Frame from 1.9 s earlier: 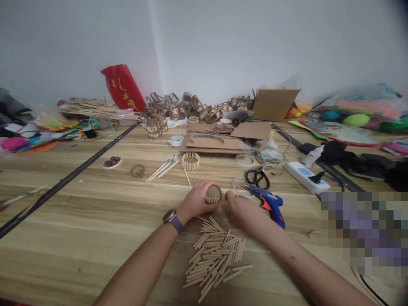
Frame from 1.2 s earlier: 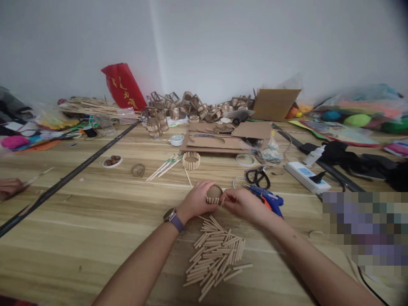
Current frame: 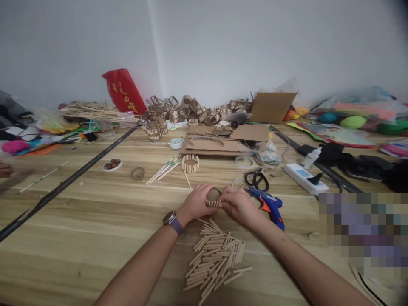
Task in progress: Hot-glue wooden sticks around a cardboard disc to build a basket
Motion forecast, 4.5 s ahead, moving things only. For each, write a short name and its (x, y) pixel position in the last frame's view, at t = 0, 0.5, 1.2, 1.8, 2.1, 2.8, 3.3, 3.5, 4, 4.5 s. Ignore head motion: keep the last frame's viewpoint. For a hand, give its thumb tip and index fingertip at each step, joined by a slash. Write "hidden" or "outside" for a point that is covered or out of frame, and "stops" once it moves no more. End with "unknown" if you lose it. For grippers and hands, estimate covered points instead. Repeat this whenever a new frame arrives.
blue hot glue gun: (270, 203) (270, 203) (269, 204) (267, 193) (267, 193) (251, 211) stops
left hand: (217, 209)/(218, 188) (217, 211)/(217, 184) (219, 211)/(208, 173) stops
right hand: (223, 204)/(221, 208) (221, 202)/(220, 207) (257, 194)/(270, 205) (270, 206)/(270, 202) (261, 204)/(258, 203) (239, 216)/(236, 214) (238, 215)/(233, 211) stops

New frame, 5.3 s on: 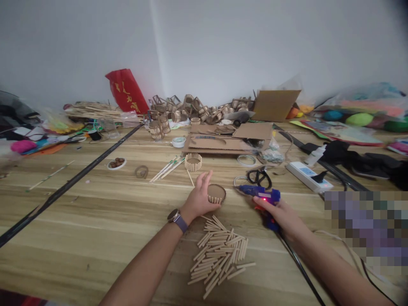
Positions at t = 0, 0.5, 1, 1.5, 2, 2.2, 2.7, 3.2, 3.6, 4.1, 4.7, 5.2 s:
blue hot glue gun: (264, 196) (267, 198) (271, 200) stops
short wooden stick: hidden hidden (231, 232) (239, 225) (232, 208) (225, 202) (224, 202) (224, 203) (224, 203) (224, 203) hidden hidden

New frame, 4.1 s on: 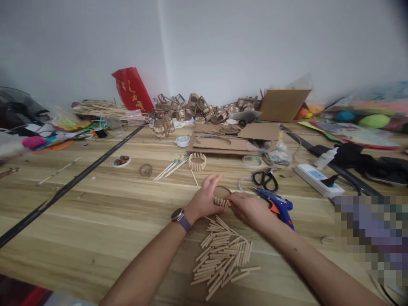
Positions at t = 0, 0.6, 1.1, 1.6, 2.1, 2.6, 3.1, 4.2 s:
blue hot glue gun: (279, 204) (279, 204) (280, 205) (274, 205) (266, 206) (261, 210) stops
left hand: (227, 213)/(221, 173) (226, 213)/(218, 172) (225, 209)/(220, 173) (224, 208)/(219, 173) stops
right hand: (235, 205)/(227, 204) (243, 195)/(237, 192) (271, 209)/(294, 224) unknown

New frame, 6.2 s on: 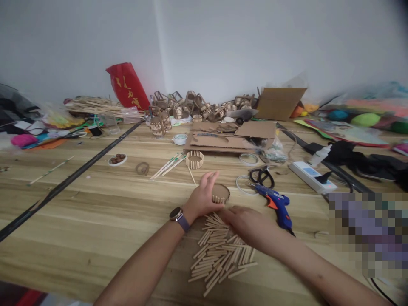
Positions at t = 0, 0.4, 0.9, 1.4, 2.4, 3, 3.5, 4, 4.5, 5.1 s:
blue hot glue gun: (275, 200) (275, 200) (275, 200) (275, 200) (275, 200) (275, 200) (275, 200) (277, 201) (268, 192) (257, 204)
right hand: (235, 223)/(226, 225) (239, 201)/(237, 204) (234, 199)/(230, 204) (232, 200)/(226, 204) (233, 202)/(226, 204) (232, 203)/(226, 202) (256, 189)/(263, 198) (268, 206)/(287, 217) (262, 203)/(260, 203) (245, 210)/(246, 213)

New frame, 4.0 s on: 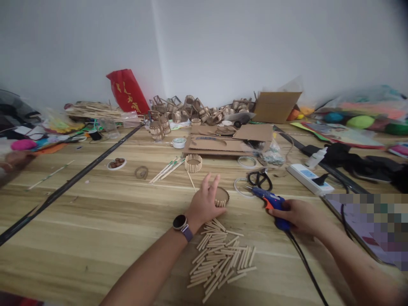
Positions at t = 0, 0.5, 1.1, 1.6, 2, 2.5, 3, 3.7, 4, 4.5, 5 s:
blue hot glue gun: (273, 203) (262, 194) (254, 207) (252, 208) (251, 208) (251, 208) (251, 209) (265, 200) stops
right hand: (266, 208)/(285, 219) (259, 206)/(257, 205) (243, 213)/(244, 216) (241, 214)/(237, 211) (242, 214)/(237, 210) (241, 213)/(237, 211) (241, 213)/(236, 211) (254, 197)/(258, 201) (268, 194)/(272, 189) (231, 228)/(228, 235) (233, 224)/(225, 225)

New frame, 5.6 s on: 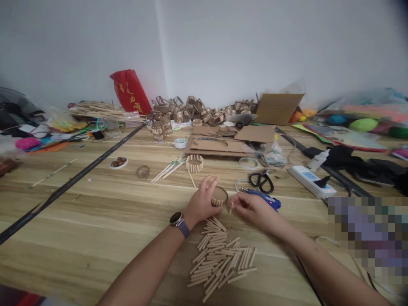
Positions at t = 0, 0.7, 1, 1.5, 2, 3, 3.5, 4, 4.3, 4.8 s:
blue hot glue gun: (268, 201) (268, 201) (268, 201) (268, 201) (267, 198) (264, 194) (258, 206) (258, 209) stops
short wooden stick: (231, 209) (224, 203) (223, 203) (223, 203) hidden hidden hidden hidden hidden hidden
left hand: (219, 207)/(219, 177) (220, 206)/(219, 177) (221, 206)/(219, 177) (221, 206)/(220, 178) (219, 208)/(215, 175) (220, 206)/(214, 174) (220, 206)/(215, 174) (217, 210)/(213, 175) (203, 187)/(195, 168) (220, 207)/(213, 173)
right hand: (234, 205)/(233, 209) (228, 202)/(227, 206) (226, 201)/(226, 206) (226, 201)/(225, 205) (241, 195)/(238, 195) (261, 207)/(263, 208) (247, 213)/(249, 221) (246, 213)/(251, 222) (245, 214)/(251, 222) (244, 215)/(241, 213)

